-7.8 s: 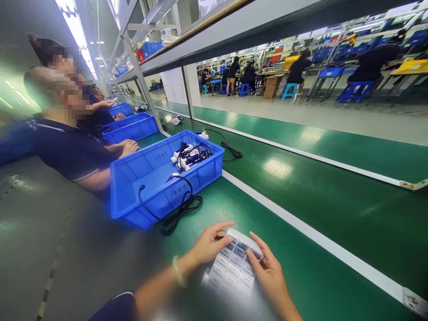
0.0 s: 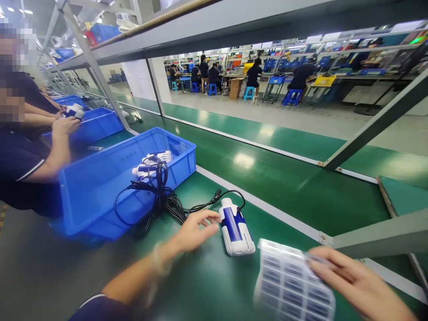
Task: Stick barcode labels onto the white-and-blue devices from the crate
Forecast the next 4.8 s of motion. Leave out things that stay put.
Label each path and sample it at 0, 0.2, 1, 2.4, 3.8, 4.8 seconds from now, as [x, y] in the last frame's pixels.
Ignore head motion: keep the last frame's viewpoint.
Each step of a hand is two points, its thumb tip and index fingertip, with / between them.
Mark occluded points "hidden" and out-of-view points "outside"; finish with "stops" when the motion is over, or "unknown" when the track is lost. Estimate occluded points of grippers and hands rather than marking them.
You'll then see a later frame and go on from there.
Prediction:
white-and-blue device with black cord: [235, 228] [235, 228] [235, 228] [221, 221] [219, 224] [221, 227]
sheet of barcode labels: [293, 284] [265, 289] [270, 303] [245, 297] stops
left hand: [219, 228]/[222, 219] [250, 265]/[248, 255] [257, 279]/[244, 282] [226, 205]/[227, 209] [229, 209]/[228, 215] [229, 210]/[229, 215]
right hand: [297, 258]/[297, 261] [273, 259]/[272, 269] [304, 293]/[301, 296] [233, 230]/[235, 227] [233, 233]/[235, 227] [237, 237]/[238, 230]

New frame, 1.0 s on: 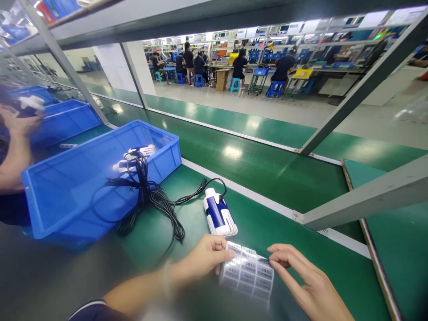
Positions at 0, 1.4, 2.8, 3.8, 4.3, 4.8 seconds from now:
white-and-blue device with black cord: [219, 215] [203, 209] [201, 211] stops
sheet of barcode labels: [246, 275] [224, 273] stops
left hand: [237, 256]/[227, 261] [209, 193]/[210, 197] [211, 196]/[211, 202] stops
right hand: [275, 262]/[274, 265] [215, 216]/[218, 212] [216, 219]/[218, 213] stops

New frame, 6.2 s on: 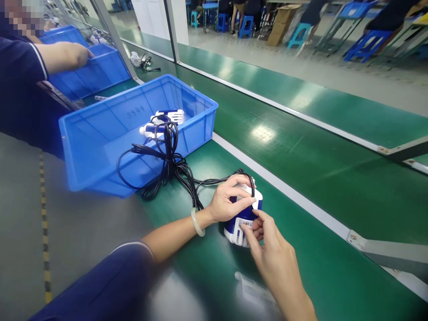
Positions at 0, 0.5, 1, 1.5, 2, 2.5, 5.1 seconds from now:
white-and-blue device with black cord: [243, 217] [244, 219] [245, 221] [243, 223] [226, 233] [206, 226] [340, 26]
left hand: [257, 200]/[253, 205] [258, 204]/[254, 206] [259, 209]/[256, 211] [257, 201]/[255, 205] [248, 192]/[253, 193] [198, 217]/[197, 197] unknown
right hand: [247, 224]/[252, 212] [242, 222]/[264, 197] [246, 222]/[264, 194] [244, 221]/[261, 194] [250, 193]/[251, 181] [209, 190]/[212, 182] [288, 132]/[288, 119]

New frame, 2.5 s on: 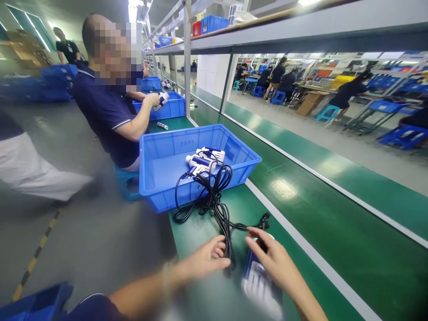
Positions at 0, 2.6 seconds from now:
white-and-blue device with black cord: [261, 276] [405, 180]
right hand: [247, 238]/[246, 229] [325, 203]/[326, 190]

